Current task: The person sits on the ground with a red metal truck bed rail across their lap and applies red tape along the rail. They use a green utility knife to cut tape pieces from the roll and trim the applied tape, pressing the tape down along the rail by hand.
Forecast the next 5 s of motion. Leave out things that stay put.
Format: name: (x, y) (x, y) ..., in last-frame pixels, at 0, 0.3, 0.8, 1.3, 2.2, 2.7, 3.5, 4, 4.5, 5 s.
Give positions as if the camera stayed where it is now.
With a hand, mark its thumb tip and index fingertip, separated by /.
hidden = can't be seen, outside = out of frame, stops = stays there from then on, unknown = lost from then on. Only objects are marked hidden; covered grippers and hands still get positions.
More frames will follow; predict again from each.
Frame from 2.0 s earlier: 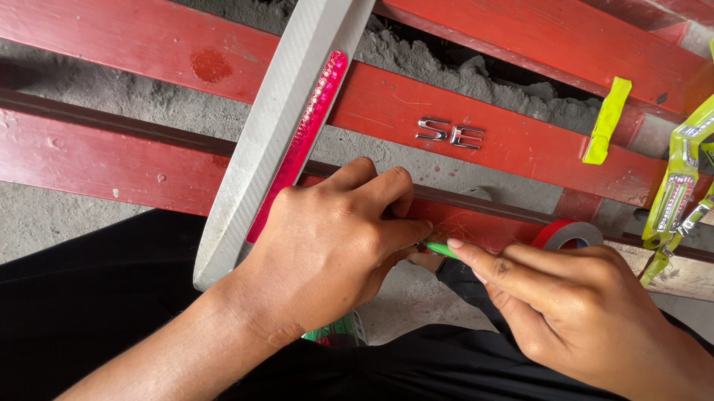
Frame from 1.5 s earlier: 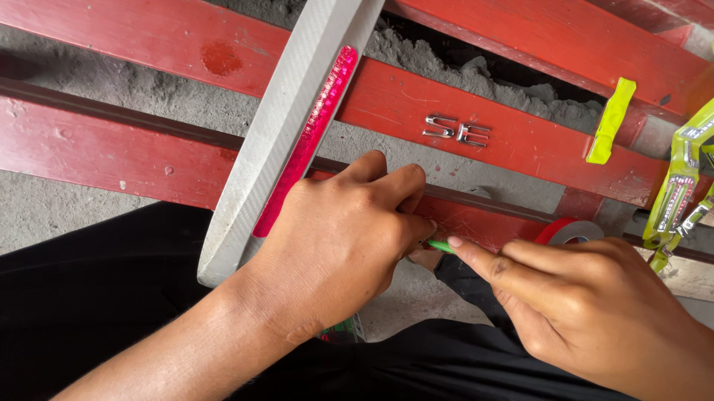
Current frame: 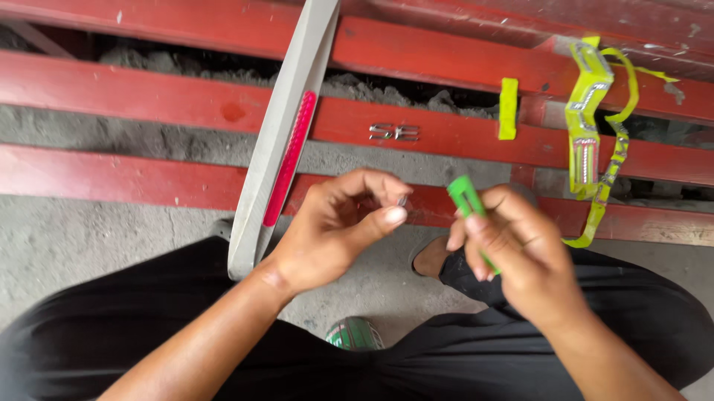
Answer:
green utility knife: (473, 214) (492, 246) (516, 242) (518, 240) (523, 288) (523, 318) (522, 276) (533, 233) (530, 219) (510, 236)
small chrome letter with red tape backing: (402, 202) (429, 236) (455, 232) (457, 249) (448, 263) (446, 275) (440, 270) (467, 262) (449, 247) (434, 266)
left hand: (401, 214)/(407, 196) (412, 238)/(440, 224) (431, 230)/(453, 229) (426, 248)/(446, 252) (421, 289)/(422, 269) (418, 288)/(415, 273) (404, 284)/(393, 269) (382, 267)/(360, 256) (405, 261)/(399, 236) (420, 284)/(422, 245)
right hand: (475, 224)/(462, 216) (456, 262)/(453, 233) (463, 245)/(460, 216) (471, 266)/(460, 236) (449, 265)/(448, 237) (444, 272)/(448, 247) (449, 286)/(444, 253) (485, 271)/(462, 248) (487, 249)/(472, 249) (466, 268)/(453, 280)

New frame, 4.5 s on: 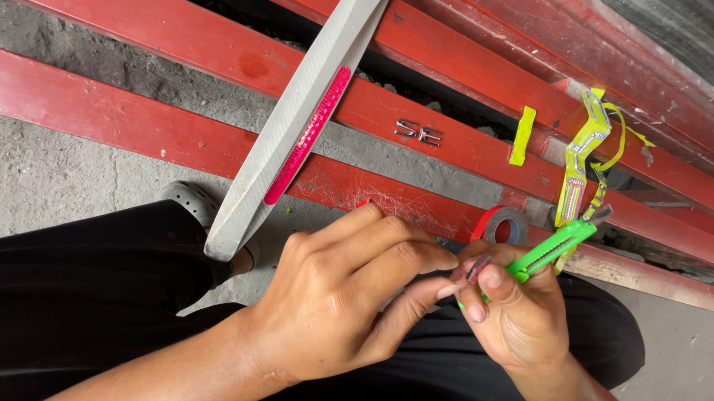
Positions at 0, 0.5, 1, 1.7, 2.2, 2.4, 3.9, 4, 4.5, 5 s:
green utility knife: (543, 254) (522, 267) (493, 311) (469, 291) (462, 286) (459, 284) (468, 289) (472, 293) (463, 281) (449, 278)
small chrome letter with red tape backing: (474, 271) (453, 286) (430, 284) (426, 274) (421, 271) (421, 270) (423, 265) (425, 269) (428, 259) (419, 258)
left hand: (447, 282)/(452, 256) (451, 307)/(465, 268) (414, 305)/(431, 276) (409, 287)/(430, 265) (406, 286)/(427, 262) (405, 284)/(428, 259) (411, 276)/(434, 256) (414, 280)/(437, 262) (419, 273)/(440, 251) (410, 269)/(430, 250)
right hand: (495, 275)/(478, 272) (474, 291)/(456, 300) (520, 320)/(486, 288) (476, 278)/(484, 254) (463, 273)/(474, 249) (462, 273)/(473, 248) (463, 291)/(457, 254) (466, 300)/(455, 260) (484, 290)/(475, 256) (455, 293)/(450, 257)

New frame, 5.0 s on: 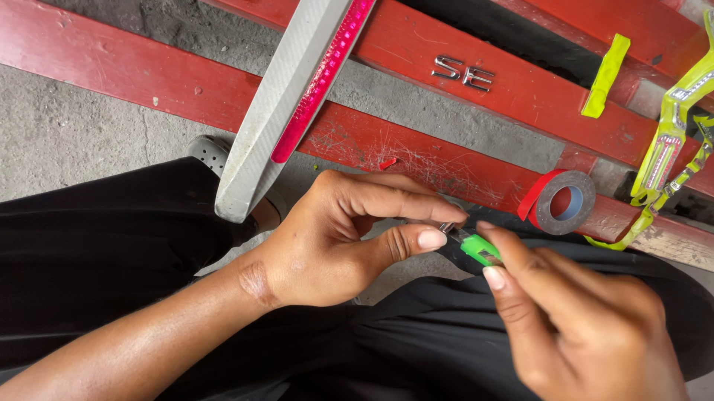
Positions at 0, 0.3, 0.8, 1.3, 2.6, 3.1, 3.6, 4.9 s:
green utility knife: (486, 253) (515, 244) (500, 245) (479, 243) (493, 249) (490, 246) (475, 249) (475, 270)
small chrome letter with red tape backing: (450, 227) (456, 217) (457, 216) (452, 215) (447, 217) (448, 221) (437, 224) (435, 238)
left hand: (437, 241)/(464, 218) (441, 231)/(468, 204) (444, 234)/(468, 208) (443, 233)/(461, 207) (436, 236)/(455, 206) (443, 239)/(459, 207) (433, 238)/(443, 213) (430, 247)/(439, 228)
right hand: (493, 271)/(491, 227) (524, 240)/(525, 206) (510, 246)/(513, 214) (495, 267)/(492, 220) (499, 252)/(503, 217) (492, 256)/(503, 215) (480, 267)/(486, 225) (474, 285)/(468, 242)

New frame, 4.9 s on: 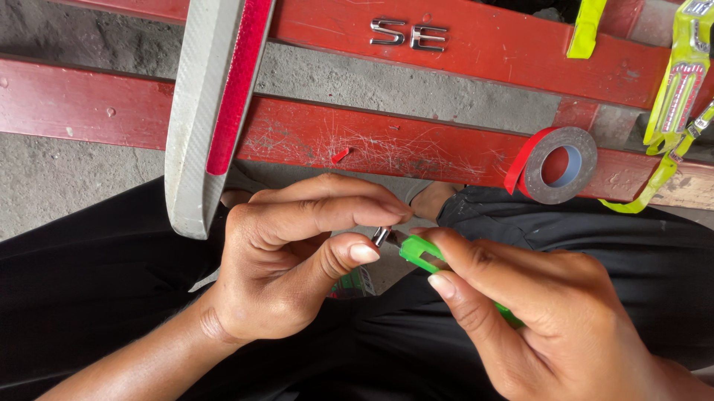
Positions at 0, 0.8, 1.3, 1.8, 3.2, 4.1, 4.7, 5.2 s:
green utility knife: (441, 265) (455, 291) (434, 253) (447, 257) (440, 269) (436, 273) (425, 272) (435, 251)
small chrome letter with red tape backing: (382, 236) (367, 239) (363, 210) (365, 210) (358, 214) (363, 218) (371, 226) (379, 212)
left hand: (375, 249)/(388, 223) (361, 251)/(378, 226) (347, 224)/(375, 199) (351, 229)/(370, 198) (346, 233)/(362, 202) (350, 237)/(367, 205) (360, 243)/(379, 214) (370, 226)/(389, 195)
right hand: (441, 283)/(430, 234) (479, 307)/(414, 284) (454, 261)/(448, 216) (455, 262)/(451, 211) (438, 267)/(435, 213) (439, 275)/(441, 220) (442, 283)/(434, 238) (474, 260)/(438, 218)

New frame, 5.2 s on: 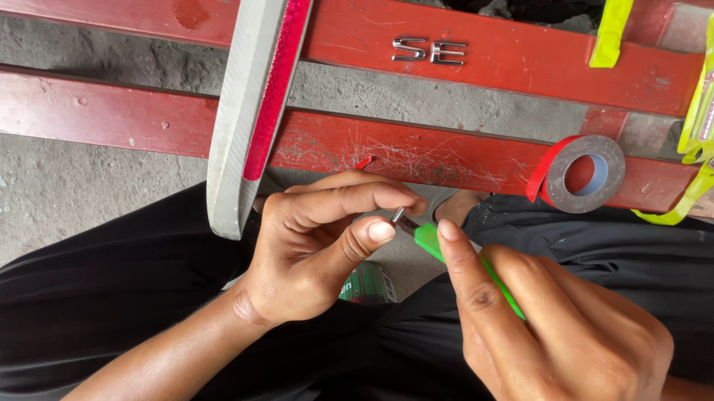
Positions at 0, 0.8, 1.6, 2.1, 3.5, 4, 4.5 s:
green utility knife: (452, 254) (486, 260) (470, 301) (486, 288) hidden (633, 214) (575, 203)
small chrome letter with red tape backing: (398, 216) (384, 218) (401, 223) (406, 213) hidden (376, 212) (349, 236)
left hand: (389, 229)/(408, 200) (365, 224)/(397, 205) (383, 235)/(400, 206) (376, 237)/(396, 205) unknown
right hand: (492, 265)/(454, 222) (505, 265)/(468, 228) (423, 234)/(418, 199) (413, 244)/(413, 219) unknown

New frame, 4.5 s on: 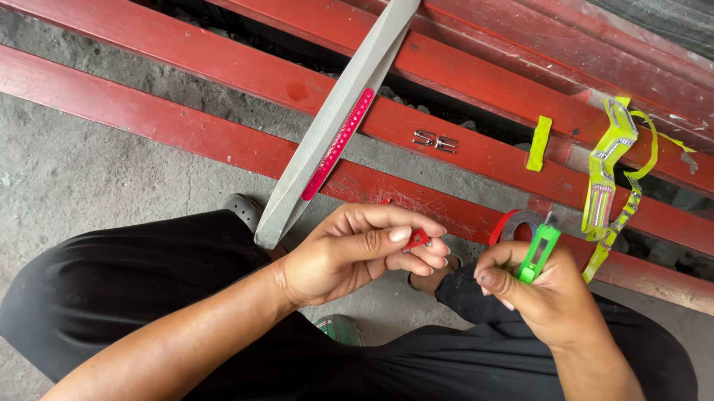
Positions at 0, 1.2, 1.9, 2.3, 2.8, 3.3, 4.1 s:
green utility knife: (537, 255) (529, 244) (492, 253) (512, 248) (510, 248) (533, 269) (485, 285)
small chrome letter with red tape backing: (417, 239) (446, 233) (422, 260) (441, 259) (437, 251) (418, 247) (405, 243)
left hand: (395, 234)/(431, 232) (445, 243)/(455, 229) (410, 268)/(413, 243) (420, 270)/(423, 234) (422, 263)/(425, 236) (409, 247)/(431, 236) (392, 245)/(416, 237)
right hand: (482, 275)/(481, 278) (466, 229)/(465, 226) (448, 278)/(440, 253) (478, 274)/(457, 251) (466, 269)/(452, 247) (488, 283)/(462, 275) (441, 314)/(456, 251)

